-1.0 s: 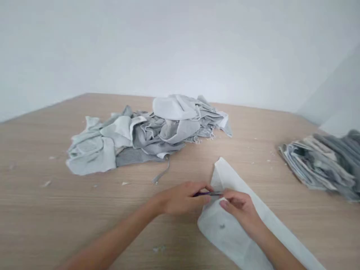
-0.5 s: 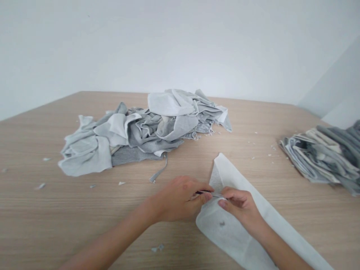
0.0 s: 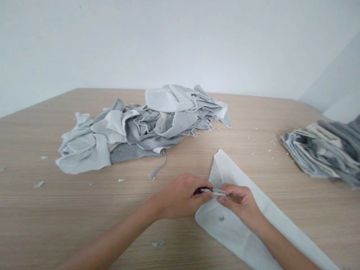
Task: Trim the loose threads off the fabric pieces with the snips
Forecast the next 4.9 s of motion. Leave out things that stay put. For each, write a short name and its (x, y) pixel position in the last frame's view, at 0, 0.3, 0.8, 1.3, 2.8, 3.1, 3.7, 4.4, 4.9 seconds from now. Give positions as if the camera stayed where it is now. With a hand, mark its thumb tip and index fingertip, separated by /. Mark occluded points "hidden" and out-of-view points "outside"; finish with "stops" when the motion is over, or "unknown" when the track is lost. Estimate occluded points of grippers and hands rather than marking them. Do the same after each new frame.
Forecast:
purple thread snips: (205, 191) (206, 191) (205, 192) (206, 192) (163, 190) (162, 190) (151, 190) (151, 190) (166, 184)
light grey fabric piece: (247, 225) (247, 228) (246, 230) (247, 231) (240, 226) (236, 219) (239, 214) (238, 211) (239, 208)
left hand: (213, 195)/(215, 195) (214, 197)/(212, 204) (212, 196)/(212, 204) (213, 195)/(207, 206) (164, 192)/(170, 183) (162, 190)/(171, 181) (206, 181)/(204, 170) (192, 184)/(200, 171) (166, 183)/(172, 171)
right hand: (217, 200)/(218, 201) (217, 200)/(218, 202) (217, 200)/(218, 202) (217, 198)/(218, 200) (222, 189)/(219, 176) (225, 189)/(219, 176) (216, 150)/(216, 150) (241, 166)/(239, 165) (239, 168)/(239, 171)

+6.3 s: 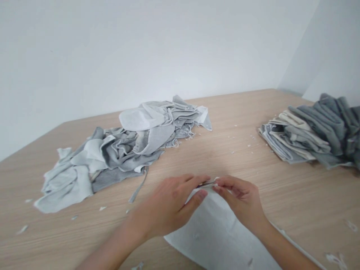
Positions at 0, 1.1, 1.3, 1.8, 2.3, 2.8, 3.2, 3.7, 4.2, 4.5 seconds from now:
left hand: (203, 192)/(209, 180) (207, 191)/(214, 182) (208, 191)/(215, 182) (205, 195)/(213, 184) (206, 192)/(212, 182) (208, 192)/(213, 181) (208, 188)/(212, 186) (207, 189)/(214, 183) (206, 193)/(211, 182) (207, 192)/(210, 185)

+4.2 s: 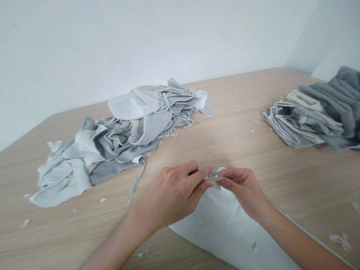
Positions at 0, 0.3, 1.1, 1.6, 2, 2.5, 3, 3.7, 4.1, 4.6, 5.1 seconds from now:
purple thread snips: (209, 178) (210, 177) (210, 175) (206, 174) (181, 167) (119, 202) (122, 221) (117, 223) (106, 232) stops
light grey fabric piece: (231, 229) (231, 229) (231, 229) (229, 226) (224, 222) (217, 219) (220, 218) (233, 215) stops
left hand: (209, 183)/(214, 171) (210, 183)/(213, 175) (209, 177)/(212, 181) (204, 176)/(212, 174) (187, 167)/(193, 165) (118, 208)/(126, 195) (116, 230)/(126, 211) (114, 234)/(123, 213) (193, 246)/(199, 223) (197, 224)/(198, 234) (206, 189)/(208, 193)
right hand: (217, 180)/(217, 179) (216, 180)/(217, 178) (216, 177)/(215, 177) (213, 179)/(215, 179) (212, 177)/(213, 176) (212, 172)/(214, 171) (206, 160)/(209, 160) (269, 209)/(267, 199) (257, 249)/(249, 231) (260, 249)/(253, 235) (259, 245)/(256, 250)

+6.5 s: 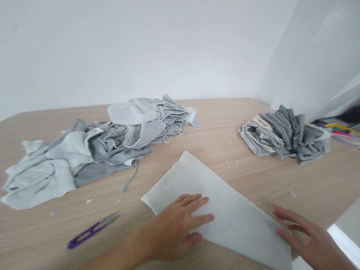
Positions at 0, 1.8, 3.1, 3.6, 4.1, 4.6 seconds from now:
light grey fabric piece: (222, 211) (201, 214) (183, 187) (181, 183) (180, 186) (182, 188)
right hand: (278, 226)/(275, 210) (258, 269)/(247, 267) (223, 184)/(218, 183) (219, 179)/(215, 175) (217, 194)/(219, 185) (226, 185)/(227, 178)

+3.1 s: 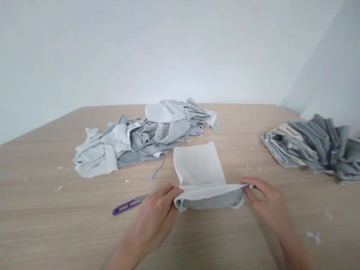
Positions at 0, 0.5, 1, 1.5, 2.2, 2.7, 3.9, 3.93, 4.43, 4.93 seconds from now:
purple thread snips: (129, 205) (129, 205) (129, 205) (129, 205) (129, 205) (129, 205) (139, 202) (140, 202) (144, 195) (137, 199)
light grey fabric piece: (205, 182) (201, 178) (200, 181) (201, 182) (201, 185) (188, 177) (195, 179) stops
left hand: (178, 200)/(186, 203) (173, 183)/(177, 180) (170, 184)/(170, 187) (170, 190)/(174, 178) (175, 194)/(178, 188) (180, 196)/(184, 200) (136, 208)/(145, 192) (136, 207)/(145, 191) (127, 205)/(144, 192) (122, 211)/(142, 196)
right hand: (246, 186)/(241, 184) (241, 181)/(237, 177) (239, 194)/(240, 187) (248, 188)/(248, 183) (236, 190)/(237, 185) (188, 201)/(188, 189) (185, 200)/(185, 208) (184, 200)/(185, 208) (183, 199)/(185, 207) (184, 197)/(187, 205)

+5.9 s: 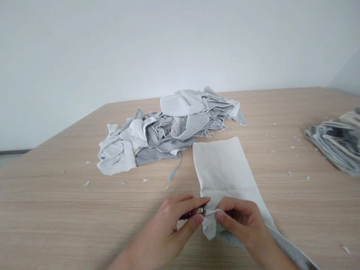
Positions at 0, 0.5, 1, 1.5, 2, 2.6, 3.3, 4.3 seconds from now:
purple thread snips: (197, 212) (200, 218) (202, 219) (203, 219) (189, 207) (180, 200) (166, 204) (192, 220)
left hand: (200, 218)/(207, 201) (203, 225)/(211, 207) (205, 225)/(216, 214) (209, 222)/(213, 234) (198, 208)/(207, 205) (186, 200)/(193, 192) (166, 207)/(176, 195) (199, 224)/(205, 213)
right hand: (214, 215)/(215, 222) (210, 223)/(211, 225) (210, 223)/(210, 227) (211, 220)/(213, 228) (211, 219)/(213, 228) (209, 217)/(209, 225) (208, 211)/(210, 218) (210, 217)/(209, 223)

